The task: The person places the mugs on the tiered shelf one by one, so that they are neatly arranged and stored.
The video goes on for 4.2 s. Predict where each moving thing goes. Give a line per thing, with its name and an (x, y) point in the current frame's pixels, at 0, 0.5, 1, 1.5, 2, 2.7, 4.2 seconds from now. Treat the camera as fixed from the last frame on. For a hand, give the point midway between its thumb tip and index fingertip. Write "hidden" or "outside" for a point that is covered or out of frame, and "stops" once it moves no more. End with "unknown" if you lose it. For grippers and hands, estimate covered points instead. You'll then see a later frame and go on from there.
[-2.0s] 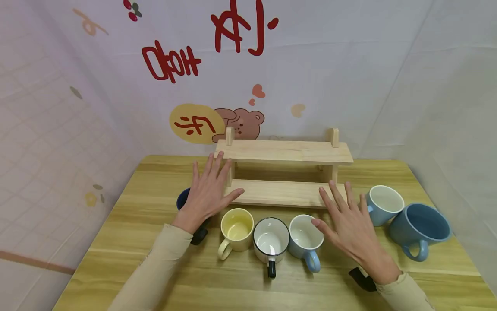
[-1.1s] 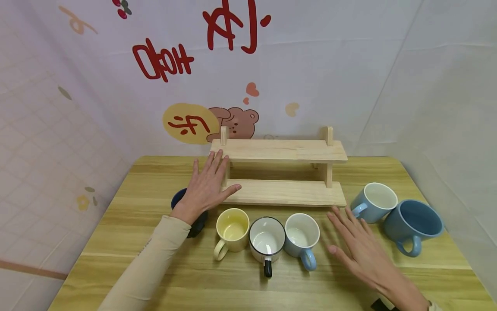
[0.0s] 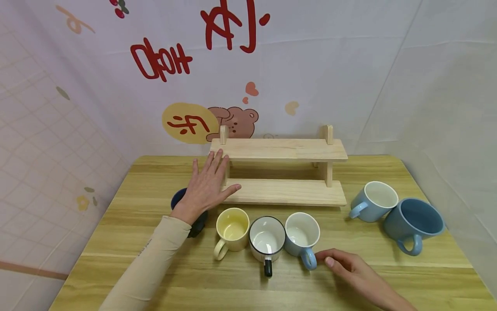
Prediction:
light blue mug with white interior: (301, 236) (301, 236) (302, 235) (304, 234) (314, 216) (335, 164) (320, 134)
right hand: (322, 261) (314, 264) (310, 263) (320, 260) (332, 241) (347, 190) (322, 145)

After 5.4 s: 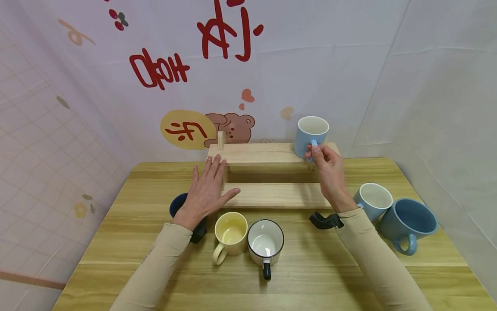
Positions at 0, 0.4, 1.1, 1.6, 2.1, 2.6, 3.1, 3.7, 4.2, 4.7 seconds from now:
white mug with black rim and handle: (266, 242) (266, 242) (266, 242) (266, 242) (266, 242) (265, 242) (268, 245) (276, 226) (282, 198) (282, 171)
right hand: (311, 148) (311, 153) (306, 205) (294, 250) (277, 274) (265, 281) (278, 279) (291, 259) (294, 231) (289, 201)

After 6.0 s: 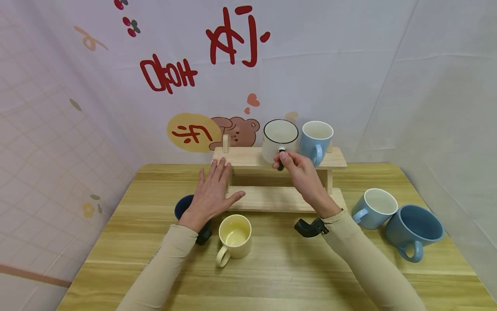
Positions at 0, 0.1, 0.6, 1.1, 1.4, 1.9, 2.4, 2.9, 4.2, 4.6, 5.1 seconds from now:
navy blue mug: (183, 207) (183, 207) (183, 207) (183, 207) (183, 207) (183, 207) (183, 207) (183, 207) (192, 213) (190, 214) (192, 191)
right hand: (278, 158) (277, 157) (277, 154) (277, 154) (278, 154) (291, 184) (299, 210) (302, 218) stops

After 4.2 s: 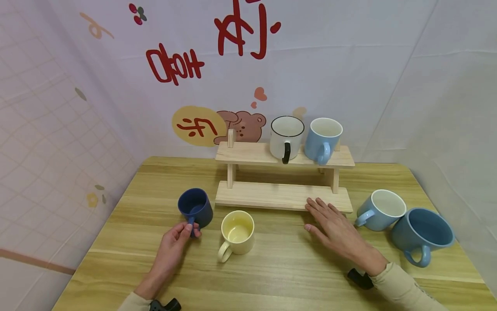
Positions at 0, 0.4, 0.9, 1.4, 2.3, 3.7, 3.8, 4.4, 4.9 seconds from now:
navy blue mug: (195, 208) (193, 209) (196, 186) (218, 163) (245, 140) (253, 138) stops
left hand: (193, 228) (187, 226) (190, 207) (214, 185) (243, 156) (253, 149) (253, 149) (239, 163) (223, 185)

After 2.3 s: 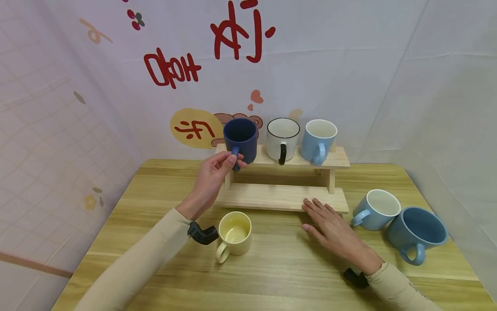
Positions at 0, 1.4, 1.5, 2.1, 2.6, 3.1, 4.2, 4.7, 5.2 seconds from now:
yellow mug: (235, 232) (235, 232) (235, 232) (235, 232) (235, 232) (235, 232) (235, 232) (236, 231) (236, 210)
left hand: (239, 157) (249, 151) (249, 150) (235, 164) (220, 186) (207, 208) (223, 258) (224, 256) (228, 235)

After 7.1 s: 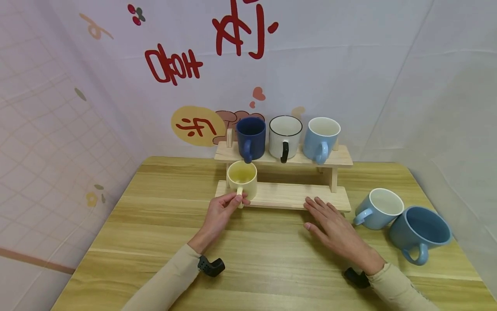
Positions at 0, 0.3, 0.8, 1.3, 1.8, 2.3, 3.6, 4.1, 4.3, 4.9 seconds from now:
light blue mug with white interior: (381, 209) (381, 209) (381, 209) (381, 209) (381, 209) (381, 209) (379, 207) (377, 201) (372, 201) (348, 197)
left hand: (244, 200) (241, 198) (225, 196) (224, 190) stops

